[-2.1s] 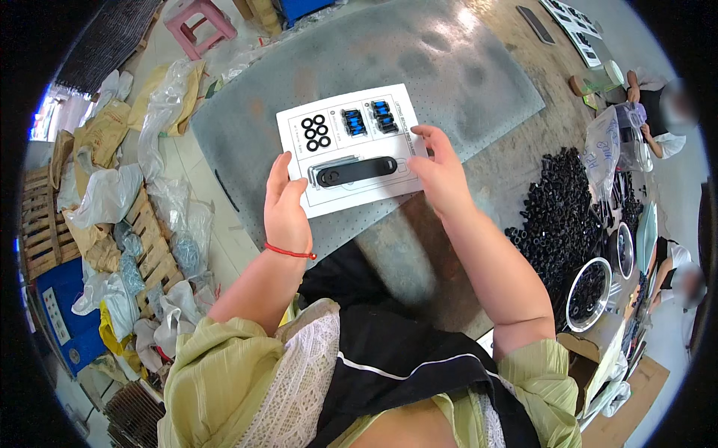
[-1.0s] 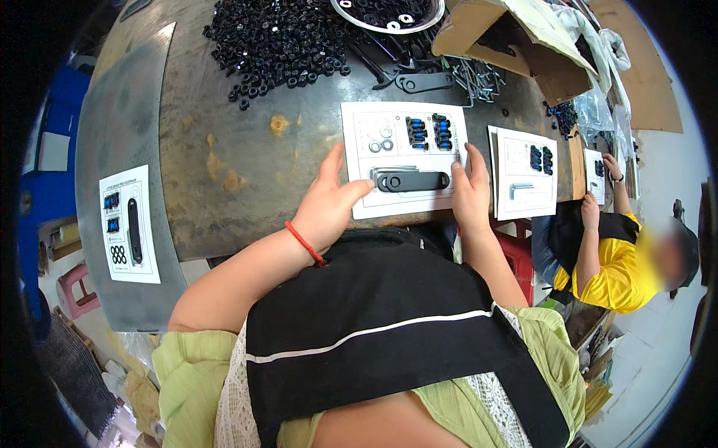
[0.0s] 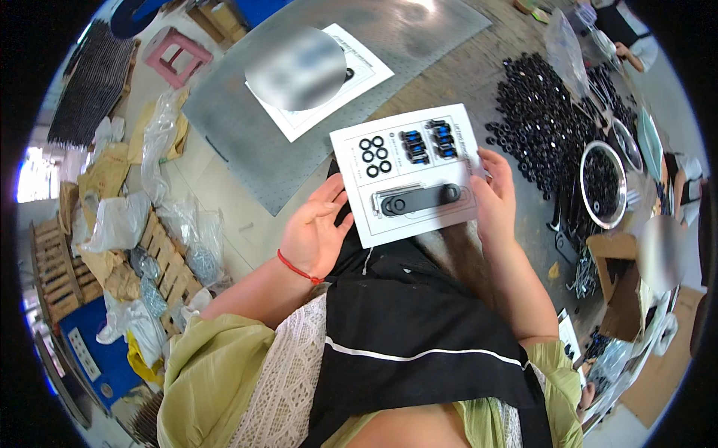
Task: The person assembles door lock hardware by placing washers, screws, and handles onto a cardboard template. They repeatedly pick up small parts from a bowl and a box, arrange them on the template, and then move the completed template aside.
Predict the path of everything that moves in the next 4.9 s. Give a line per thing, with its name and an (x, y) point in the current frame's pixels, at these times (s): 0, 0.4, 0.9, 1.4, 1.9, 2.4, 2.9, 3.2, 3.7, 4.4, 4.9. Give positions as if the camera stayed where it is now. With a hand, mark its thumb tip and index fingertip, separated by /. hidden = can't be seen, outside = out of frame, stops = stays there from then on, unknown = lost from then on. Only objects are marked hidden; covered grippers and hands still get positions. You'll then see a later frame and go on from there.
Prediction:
white hardware template card: (322, 83) (322, 83) (322, 83) (317, 80) (316, 71) (314, 46) (335, 16) (357, 2) outside stops
white hardware template card: (409, 174) (370, 154) (376, 155) (379, 151) (378, 135) (382, 92) (398, 49) (417, 33) (437, 22) stops
left hand: (331, 203)/(351, 174) (306, 204)/(316, 178) (314, 213)/(308, 182) (294, 155)/(273, 108) (296, 140)/(274, 99) (304, 107)/(280, 75) (329, 66)/(305, 40) (358, 42)/(332, 20) (382, 27)/(353, 7) (377, 26)/(353, 6) (375, 27)/(352, 10)
right hand: (470, 181)/(477, 151) (427, 137)/(428, 113) (427, 143)/(435, 113) (460, 213)/(438, 184) (465, 206)/(438, 168) (446, 151)/(435, 117) (447, 93)/(445, 71) (454, 71)/(461, 53) (452, 52)/(469, 45) (451, 53)/(465, 48) (445, 52)/(462, 46)

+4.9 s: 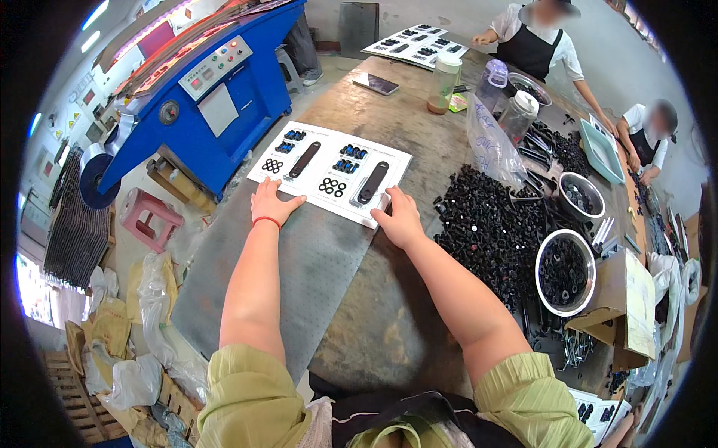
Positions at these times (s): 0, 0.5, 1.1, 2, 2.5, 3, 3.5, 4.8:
white hardware template card: (359, 177) (355, 178) (353, 162) stops
white hardware template card: hidden hidden (577, 417) (563, 408) (569, 416) (509, 401) (475, 386) (524, 403)
left hand: (303, 200)/(278, 182) (298, 202)/(274, 185) (377, 212)/(377, 196) (532, 401)/(530, 392) (524, 405)/(524, 393) (412, 375)/(414, 363) (371, 362)/(372, 352) (351, 298)/(339, 304)
right hand: (373, 213)/(388, 189) (369, 218)/(384, 193) (464, 334)/(462, 310) (568, 421)/(570, 416) (572, 422)/(574, 417) (506, 389)/(508, 384) (475, 380)/(479, 378) (560, 413)/(565, 409)

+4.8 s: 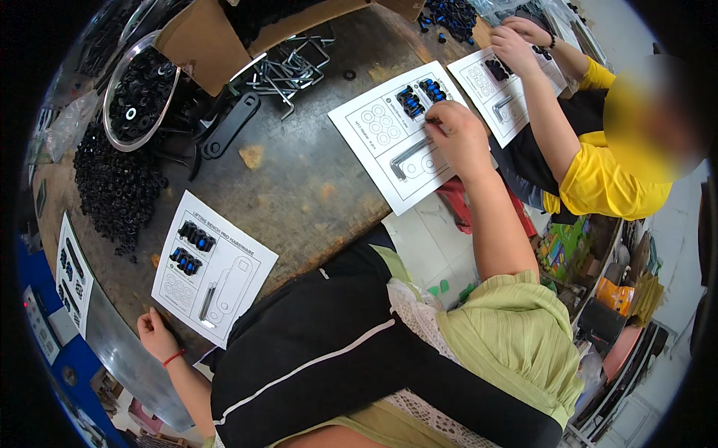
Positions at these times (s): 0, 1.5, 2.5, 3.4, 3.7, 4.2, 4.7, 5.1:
white hardware template card: (213, 267) (213, 267) (213, 267) (213, 267) (213, 267) (213, 267) (196, 284) (193, 286)
white hardware template card: (402, 137) (402, 137) (402, 137) (408, 138) (409, 136) (347, 159) (307, 190) (301, 206)
left hand: (150, 308)/(155, 319) (151, 310)/(155, 318) (151, 309)/(155, 316) (281, 248)/(272, 207) (378, 250)/(380, 187) (335, 274)/(319, 217) (310, 297)/(285, 250) (302, 309)/(278, 267)
right hand: (430, 126)/(429, 117) (420, 93)/(419, 80) (410, 91)/(407, 87) (474, 114)/(470, 103) (468, 127)/(472, 110) (424, 144)/(427, 120) (383, 161)/(383, 136) (374, 187)/(367, 159)

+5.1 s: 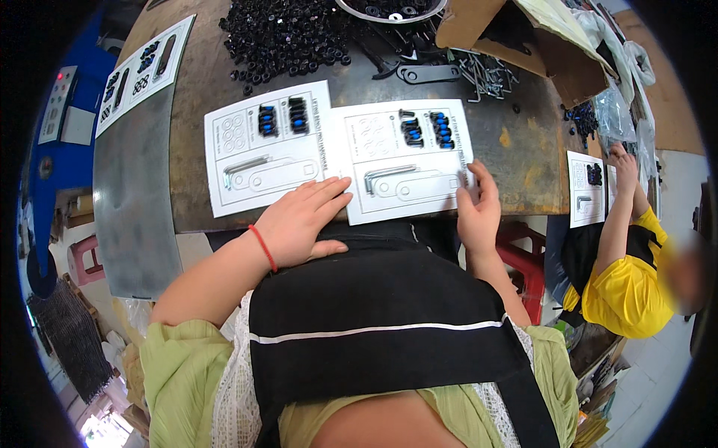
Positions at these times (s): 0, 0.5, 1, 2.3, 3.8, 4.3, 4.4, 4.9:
black washer: hidden hidden hidden (413, 104) (353, 125) stops
black washer: hidden hidden hidden (313, 130) (351, 146) stops
left hand: (338, 247)/(348, 195) (341, 209)/(343, 174) (328, 171)/(330, 149) (312, 132)/(316, 116) (337, 142)/(337, 131) (387, 243)/(416, 234) (384, 248)/(412, 243) (368, 193)/(376, 186)
right hand: (461, 190)/(470, 166) (447, 51)/(443, 39) (424, 3)/(420, 1) (415, 113)/(411, 110) (410, 37)/(410, 30) (477, 173)/(474, 167) (479, 199)/(474, 193) (461, 189)/(452, 177)

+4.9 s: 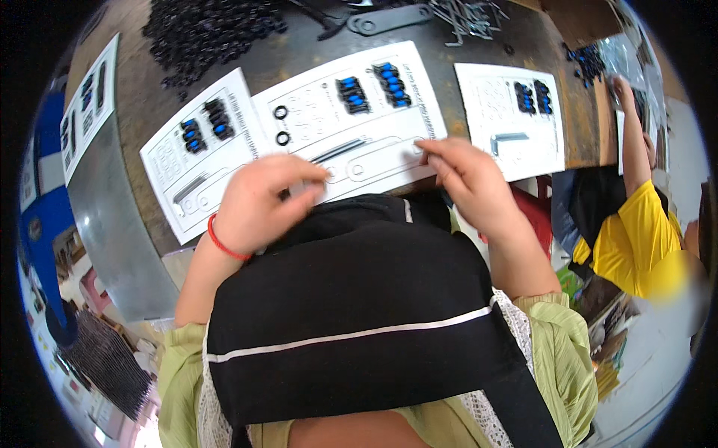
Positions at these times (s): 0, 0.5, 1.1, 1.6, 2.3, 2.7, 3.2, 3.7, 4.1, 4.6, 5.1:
black washer: (280, 112) (283, 113) (295, 111) (296, 112) hidden hidden hidden (283, 107) stops
black washer: (283, 138) (289, 134) (304, 126) (304, 125) (303, 121) (305, 119) (298, 120) (290, 122) stops
black washer: hidden (314, 104) (314, 104) (314, 104) (318, 103) (319, 102) (309, 100) (300, 101) stops
left hand: (312, 191)/(320, 180) (284, 134)/(281, 122) (292, 127)/(284, 117) (303, 129)/(295, 115) (298, 119)/(294, 115) (299, 118)/(296, 112) (299, 115)/(296, 109) (277, 34)/(266, 28) outside outside/(255, 0) (293, 150)/(282, 141)
right hand: (430, 162)/(419, 147) (333, 71)/(333, 60) outside outside (330, 105)/(337, 102) (334, 113)/(328, 101) (322, 106)/(320, 97) outside outside outside (338, 154)/(327, 143)

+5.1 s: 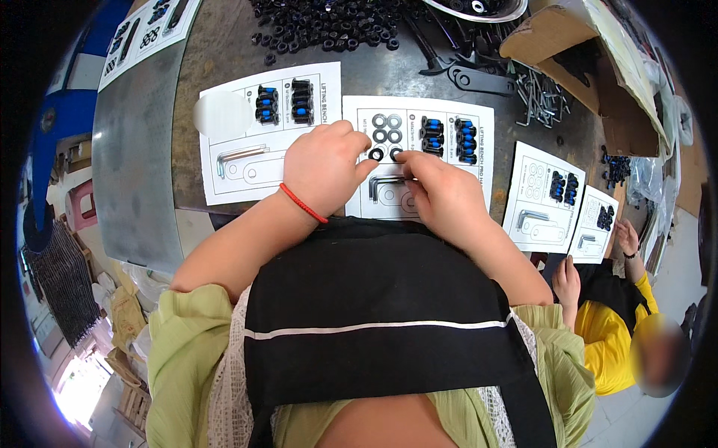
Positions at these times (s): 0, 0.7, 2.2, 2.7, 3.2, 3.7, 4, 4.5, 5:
white hardware template card: (269, 132) (269, 132) (269, 132) (269, 132) (269, 132) (245, 138) (258, 136) (256, 136) (229, 139)
black washer: hidden hidden (214, 95) (217, 112) (220, 111) (212, 106) stops
black washer: hidden hidden (261, 68) (223, 96) (230, 100) (222, 102) stops
left hand: (370, 161)/(363, 149) (386, 69)/(374, 58) (213, 96)/(213, 93) (223, 110)/(224, 98) (228, 111)/(227, 106) (208, 108)/(203, 94) (209, 100)/(208, 92) (205, 98)/(204, 92) (195, 95)/(196, 85)
right hand: (412, 183)/(406, 170) (489, 33)/(489, 25) (274, 72)/(280, 64) (248, 99)/(246, 93) (246, 106)/(252, 98) (253, 54)/(260, 48) (468, 6)/(469, 1) (464, 5)/outside outside

